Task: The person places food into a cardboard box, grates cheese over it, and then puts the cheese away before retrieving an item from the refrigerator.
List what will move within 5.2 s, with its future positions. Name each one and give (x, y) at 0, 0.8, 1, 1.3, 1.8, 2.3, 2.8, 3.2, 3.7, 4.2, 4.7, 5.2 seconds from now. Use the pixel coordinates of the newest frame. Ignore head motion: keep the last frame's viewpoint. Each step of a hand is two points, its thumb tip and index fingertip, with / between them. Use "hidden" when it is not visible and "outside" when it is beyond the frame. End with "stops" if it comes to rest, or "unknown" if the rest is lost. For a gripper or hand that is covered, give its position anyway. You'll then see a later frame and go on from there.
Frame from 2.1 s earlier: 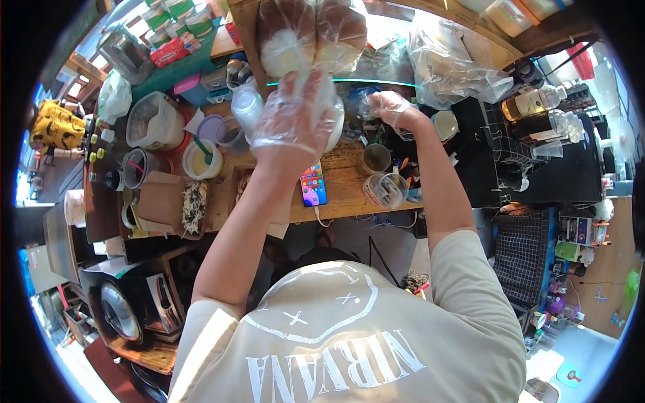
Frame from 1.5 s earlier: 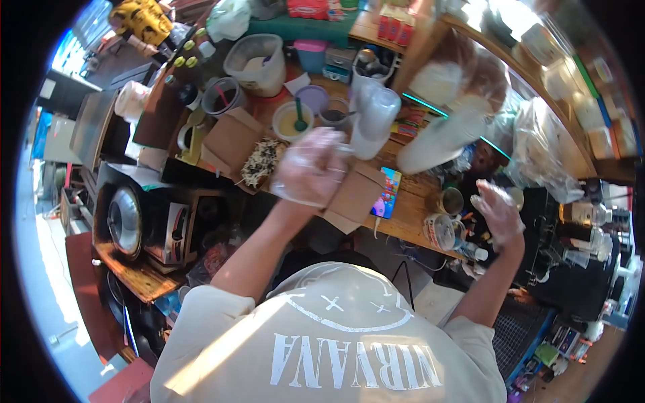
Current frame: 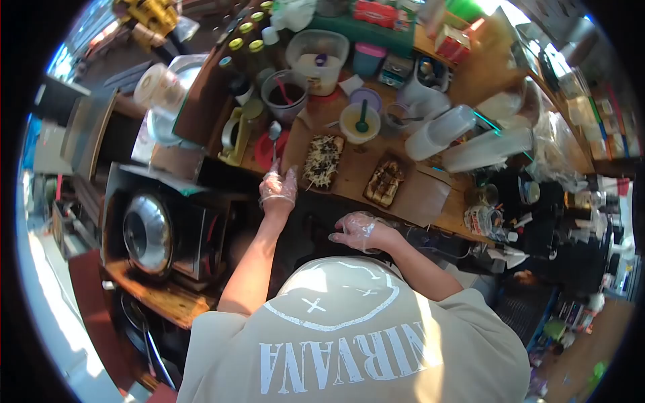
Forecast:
metal spoon: (274, 141) (218, 367) hidden hidden hidden hidden hidden hidden hidden hidden hidden hidden
flat metal grater: hidden (196, 317) (196, 317) (195, 320) (193, 324) (192, 344) (221, 330) (369, 231) (403, 180) (405, 172) (410, 178) (405, 183)
piece of cheese: hidden (191, 315) (191, 315) (187, 323) (178, 336) (169, 352) (181, 354) (361, 260) (408, 204) (400, 183) (403, 169) hidden
left hand: (292, 171)/(281, 163) (225, 370)/(225, 370) (196, 362)/(195, 359) (194, 317)/(195, 314) (188, 324)/(188, 322) (175, 355)/(170, 347) (181, 358)/(172, 339) (368, 264)/(358, 248) (411, 207)/(404, 196) (401, 186)/(398, 180) (406, 166)/(403, 162) (397, 181)/(400, 174)
right hand: (334, 238)/(343, 232) (251, 359)/(252, 348) (220, 352)/(226, 344) (200, 332)/(209, 331) (203, 337)/(209, 340) (205, 359)/(207, 357) (233, 341)/(242, 341) (371, 261)/(371, 248) (393, 215)/(393, 202) (394, 195)/(390, 187) (395, 200)/(396, 203) (394, 199)/(395, 201)

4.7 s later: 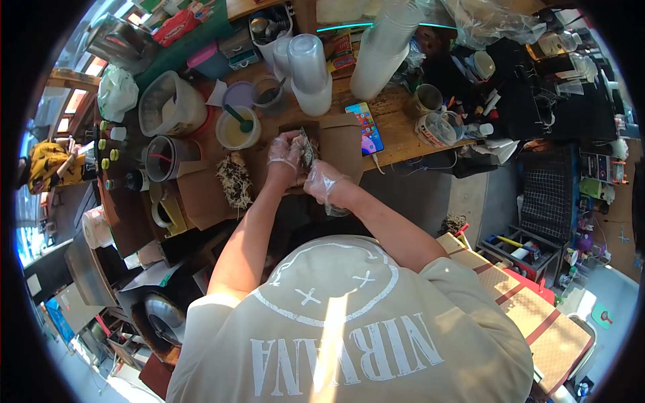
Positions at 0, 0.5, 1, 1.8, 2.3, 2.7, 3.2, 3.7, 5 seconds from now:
flat metal grater: (306, 151) (306, 158) (306, 150) (302, 163) (301, 169) (301, 167) (306, 163) (306, 154) (305, 151)
left hand: (299, 139)/(297, 134) (303, 157)/(304, 147) (300, 143)/(300, 135) (300, 174)/(296, 172) (296, 169)/(293, 169) (297, 171)/(293, 170) (309, 170)/(304, 169) (307, 150)/(298, 143) (298, 170)/(300, 144)
right hand: (301, 187)/(305, 189) (301, 185)/(303, 187) (301, 187)/(305, 188) (298, 202)/(300, 201) (297, 207)/(302, 206) (299, 205)/(301, 201) (307, 203)/(310, 192) (308, 190)/(314, 179) (329, 165)/(328, 158)

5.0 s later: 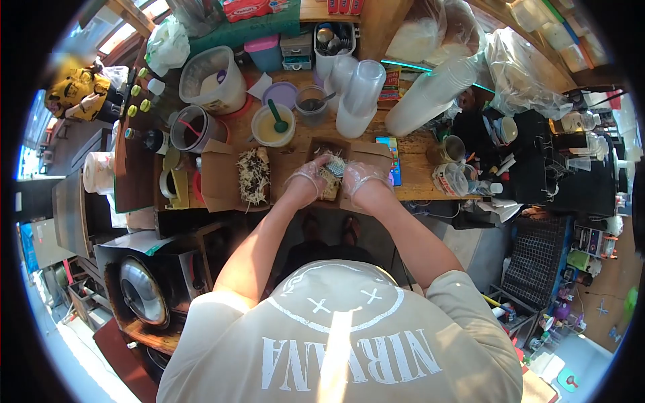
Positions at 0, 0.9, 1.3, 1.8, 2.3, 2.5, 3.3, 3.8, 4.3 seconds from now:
flat metal grater: (335, 167) (338, 170) (335, 168) (337, 172) (345, 171) (351, 181) (355, 191) hidden hidden
left hand: (323, 182)/(331, 159) (328, 188)/(333, 162) (329, 190)/(341, 164) (329, 193)/(339, 168) (334, 187)/(342, 170) (330, 194)/(337, 170) (329, 206)/(335, 174) (351, 205)/(357, 182) (350, 214)/(356, 185)
right hand: (354, 186)/(354, 180) (364, 182)/(362, 178) (367, 185)/(365, 182) (364, 183)/(362, 183) (351, 190)/(350, 196) (349, 189)/(349, 198) (358, 203)/(359, 207) (355, 199)/(358, 203) (356, 197)/(360, 201)

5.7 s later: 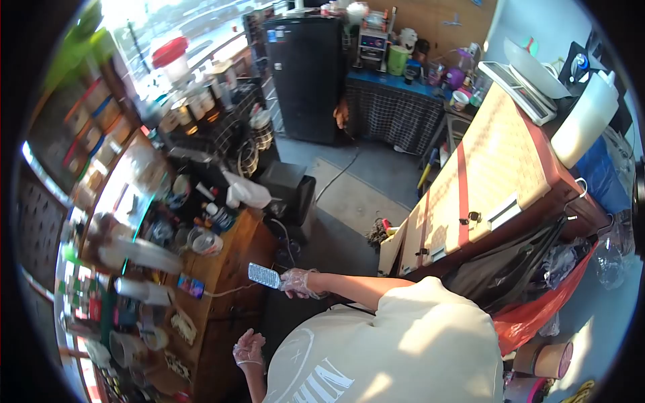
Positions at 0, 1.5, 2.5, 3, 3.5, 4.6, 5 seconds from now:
flat metal grater: (264, 275) (438, 272) (449, 263) (455, 259) (433, 276) (431, 257) (363, 259)
beige plastic cabinet top door: (504, 166) (489, 146) (491, 168) stops
beige plastic cabinet second door: (448, 207) (448, 207) (438, 197) (426, 204) (443, 202) (443, 206) (443, 208)
left hand: (259, 338)/(252, 331) (483, 206)/(487, 182) (426, 229)/(429, 208) (405, 232)/(409, 221) (433, 245)/(432, 249) (458, 220)/(466, 207) (405, 247)/(402, 241)
right hand: (281, 289)/(285, 293) (432, 276)/(446, 267) (415, 247)/(431, 241) (422, 231)/(423, 224) (425, 269)/(431, 265) (421, 260)/(434, 255) (397, 262)/(397, 260)

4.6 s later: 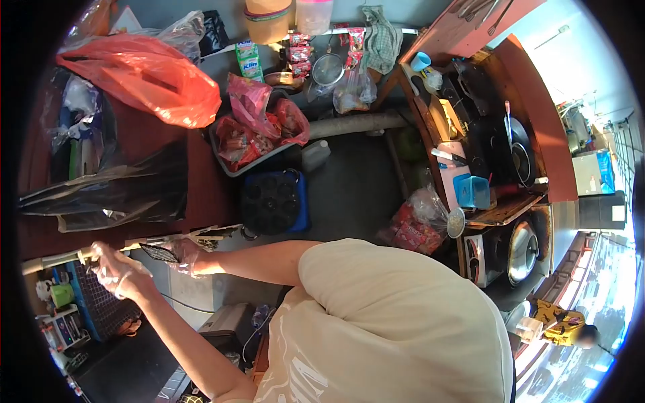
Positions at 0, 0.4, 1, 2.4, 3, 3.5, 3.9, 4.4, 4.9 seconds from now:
flat metal grater: (159, 253) (204, 315) (261, 368) (285, 359) (292, 350) (284, 348) (238, 321) (207, 300) (241, 329)
beige plastic cabinet second door: (116, 273) (115, 286) stops
left hand: (111, 248)/(97, 246) (159, 311)/(158, 311) (315, 402)/(314, 398) (360, 380)/(355, 379) (374, 363)/(374, 359) (357, 355)/(358, 350) (351, 325)/(353, 321) (345, 342)/(349, 334) (357, 337)/(357, 333)
right hand: (167, 262)/(156, 250) (188, 274)/(188, 271) (270, 369)/(263, 355) (285, 352)/(275, 346) (287, 342)/(279, 338) (284, 342)/(272, 334) (240, 310)/(234, 303) (208, 289)/(202, 284) (234, 321)/(233, 318)

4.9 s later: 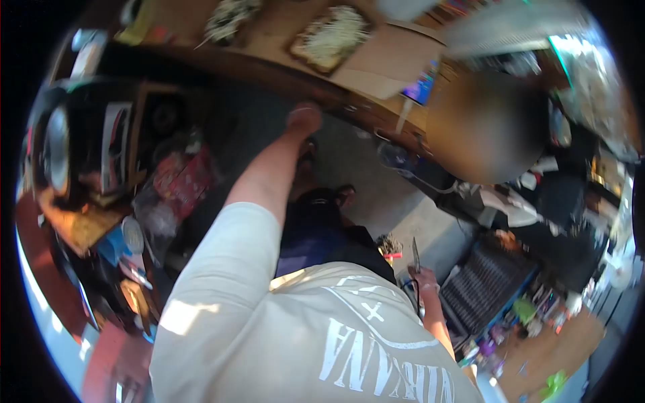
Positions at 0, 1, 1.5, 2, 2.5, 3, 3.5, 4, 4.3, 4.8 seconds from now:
flat metal grater: (415, 254) (436, 215) (418, 213) (449, 248) (453, 243) (425, 175) (471, 108) (488, 107) hidden hidden
wooden cupboard door: (257, 79) (216, 113) (196, 112) (254, 76) (254, 76) hidden hidden hidden hidden hidden
left hand: (317, 116)/(314, 115) (222, 201)/(219, 193) (199, 212)/(197, 203) (310, 171)/(295, 156) (302, 97)/(290, 98) (337, 16)/(327, 16) (367, 147)/(362, 145) (424, 198)/(418, 188) (472, 246)/(462, 236) (490, 260)/(482, 255)
right hand: (411, 274)/(409, 272) (438, 233)/(441, 238) (420, 231)/(433, 235) (438, 258)/(442, 264) (438, 253)/(438, 260) (420, 206)/(422, 203) (439, 130)/(435, 136) (467, 223)/(464, 212) (490, 272)/(485, 266) (586, 244)/(589, 239)

